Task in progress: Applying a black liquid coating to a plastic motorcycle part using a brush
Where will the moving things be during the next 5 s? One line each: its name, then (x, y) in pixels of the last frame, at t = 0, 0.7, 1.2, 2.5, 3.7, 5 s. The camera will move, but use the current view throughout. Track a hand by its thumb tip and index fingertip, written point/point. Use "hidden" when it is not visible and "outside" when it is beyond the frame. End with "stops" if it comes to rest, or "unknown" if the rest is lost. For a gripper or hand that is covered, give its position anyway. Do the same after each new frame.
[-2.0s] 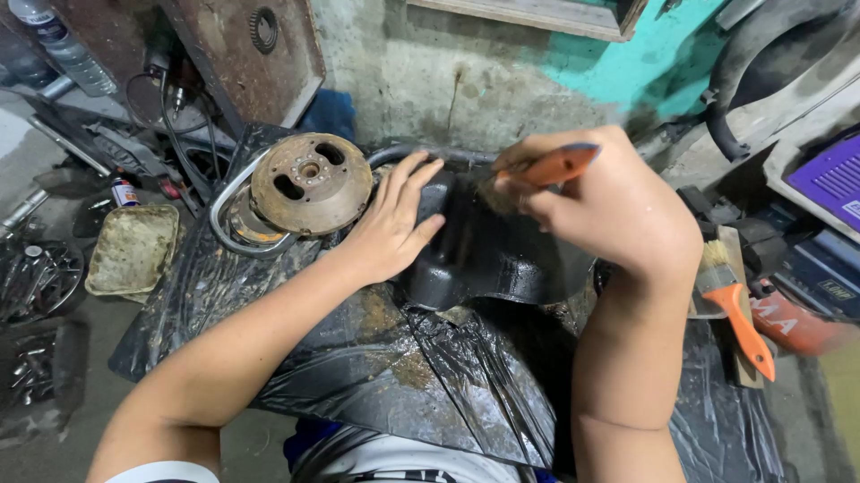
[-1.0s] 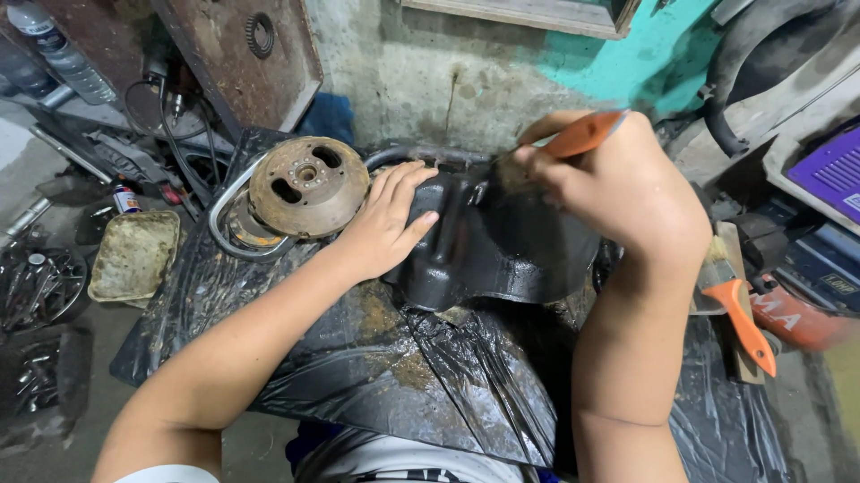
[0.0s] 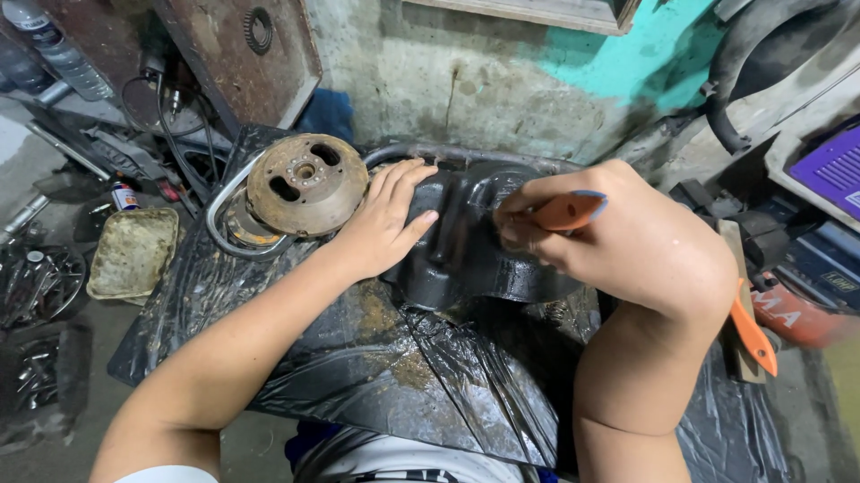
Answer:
orange-handled brush with dark-stained bristles: (550, 216) (631, 199) (622, 211) (616, 317) (673, 253) (636, 317)
right hand: (521, 233)/(510, 235) (606, 221)/(588, 226) (581, 252)/(565, 239) (602, 310)/(599, 294) (688, 233)/(688, 243) (594, 294)/(585, 281)

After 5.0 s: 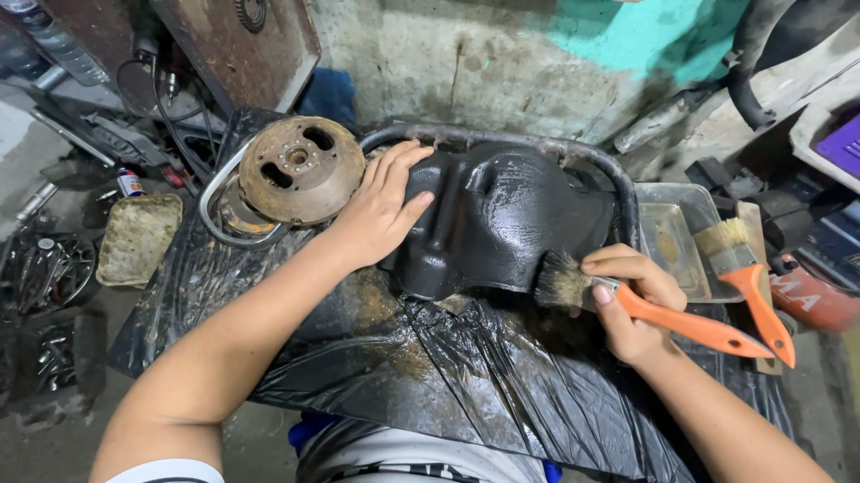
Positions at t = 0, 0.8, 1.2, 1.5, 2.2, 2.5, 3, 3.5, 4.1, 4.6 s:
orange-handled brush with dark-stained bristles: (642, 309) (644, 252) (667, 260) (627, 278) (654, 244) (641, 252) (611, 291) (643, 228) (583, 170) (646, 140)
right hand: (598, 284)/(588, 271) (617, 220)/(622, 209) (621, 244)/(624, 233) (577, 276)/(577, 250) (610, 220)/(626, 200) (607, 234)/(604, 211) (564, 291)/(551, 272) (606, 204)/(611, 196) (536, 178)/(535, 140) (593, 159)/(601, 168)

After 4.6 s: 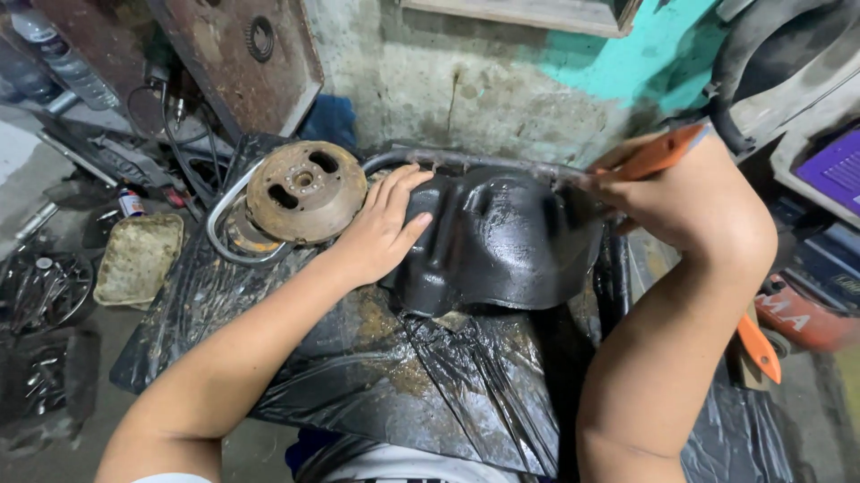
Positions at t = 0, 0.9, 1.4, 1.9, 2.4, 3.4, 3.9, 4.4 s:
orange-handled brush with dark-stained bristles: (632, 166) (536, 152) (616, 143) (615, 157) (630, 170) (631, 163) (613, 170) (598, 181)
black molded plastic motorcycle cover: (489, 243) (488, 246) (489, 243) (490, 243) (488, 243) (476, 267) stops
left hand: (426, 214)/(428, 178) (427, 216)/(428, 178) (427, 215)/(429, 178) (427, 217)/(429, 178) (436, 225)/(407, 158) (406, 198)/(401, 171) (408, 200)/(398, 172) (405, 203)/(391, 175)
right hand: (584, 183)/(591, 191) (483, 157)/(483, 176) (570, 152)/(561, 167) (598, 182)/(588, 189) (600, 191)/(584, 197) (610, 194)/(621, 189) (590, 201)/(608, 208) (581, 206)/(587, 229)

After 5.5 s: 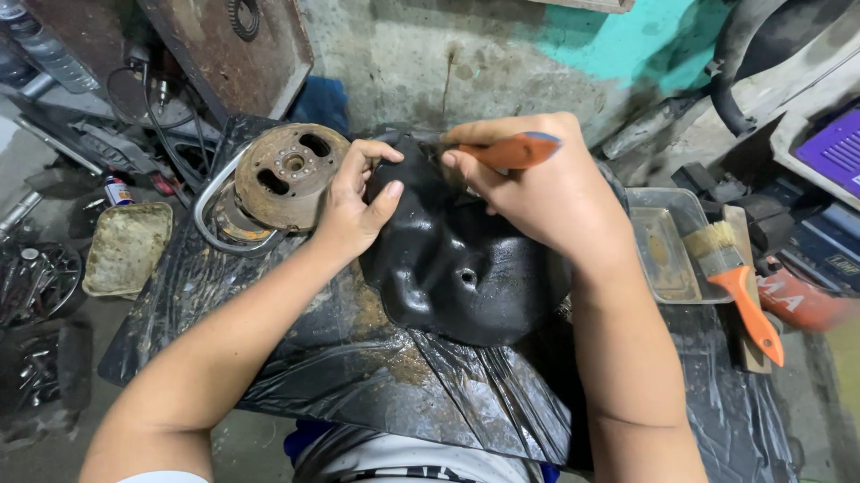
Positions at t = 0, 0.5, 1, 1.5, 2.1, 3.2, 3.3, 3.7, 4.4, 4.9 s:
orange-handled brush with dark-stained bristles: (493, 154) (486, 141) (471, 187) (510, 154) (521, 141) (525, 168) (522, 175) (430, 247) (457, 240) (551, 223)
black molded plastic motorcycle cover: (468, 259) (465, 265) (466, 265) (468, 265) (470, 265) (467, 264) (467, 263) (467, 269) (450, 265) (471, 252)
left hand: (397, 183)/(396, 160) (376, 181)/(388, 153) (378, 181)/(346, 126) (382, 180)/(370, 138) (385, 180)/(370, 137) (386, 177)/(371, 130) (384, 173)/(375, 125) (383, 166)/(390, 128) (384, 167)/(393, 130) (383, 166)/(398, 132)
right hand: (447, 161)/(446, 149) (445, 137)/(442, 121) (429, 211)/(417, 198) (492, 172)/(479, 182) (495, 144)/(540, 185) (492, 182)/(489, 199) (482, 189)/(479, 207) (413, 278)/(417, 263) (464, 221)/(469, 237) (531, 246)/(526, 229)

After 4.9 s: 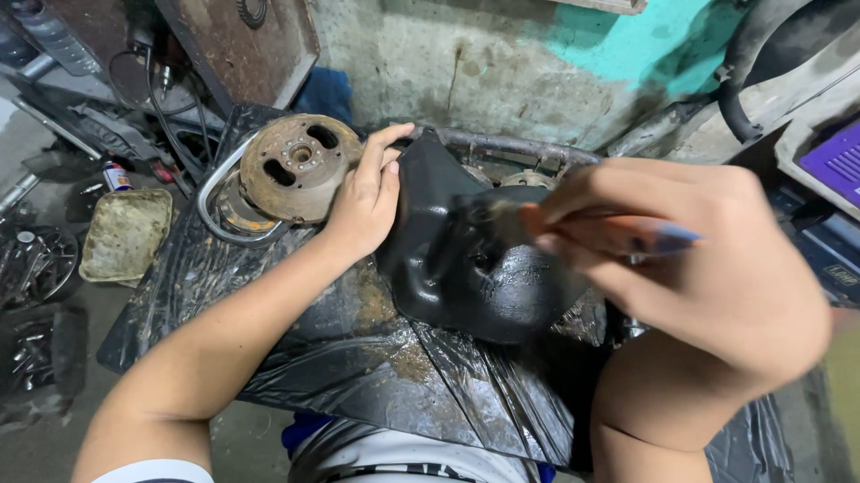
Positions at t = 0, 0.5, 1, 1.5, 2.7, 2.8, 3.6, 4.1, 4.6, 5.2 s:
orange-handled brush with dark-stained bristles: (571, 225) (568, 254) (608, 212) (653, 190) (644, 180) (643, 177) (583, 153) (548, 203) (531, 198) (544, 211)
left hand: (393, 161)/(409, 127) (426, 212)/(445, 157) (436, 213)/(441, 167) (434, 217)/(442, 179) stops
right hand: (549, 249)/(545, 230) (548, 271)/(524, 256) (561, 222)/(571, 208) (611, 197)/(633, 210) (634, 201)/(630, 230) (632, 196)/(618, 232) (540, 146)/(542, 198) (497, 217)/(516, 247) (490, 207)/(512, 237) (497, 229)/(511, 250)

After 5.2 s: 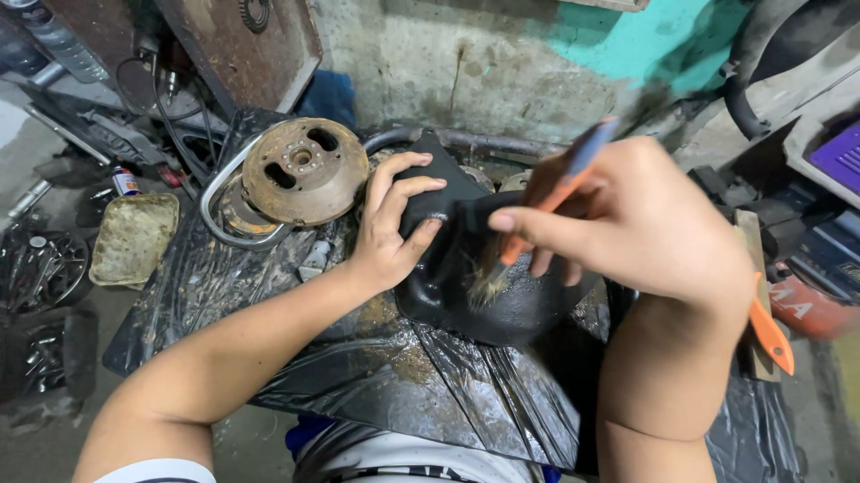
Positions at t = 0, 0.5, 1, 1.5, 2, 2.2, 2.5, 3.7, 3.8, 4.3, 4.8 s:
orange-handled brush with dark-stained bristles: (540, 209) (623, 155) (632, 191) (536, 215) (473, 248) (477, 235) (570, 203) (539, 172) (563, 169) (647, 172) (646, 178)
right hand: (492, 228)/(508, 249) (589, 159)/(596, 170) (596, 195)/(604, 207) (506, 230)/(525, 235) (449, 287)/(476, 295) (449, 266)/(474, 275) (548, 220)/(526, 201) (509, 190)/(502, 180) (537, 180)/(530, 173) (642, 189)/(625, 208) (631, 208)/(637, 218)

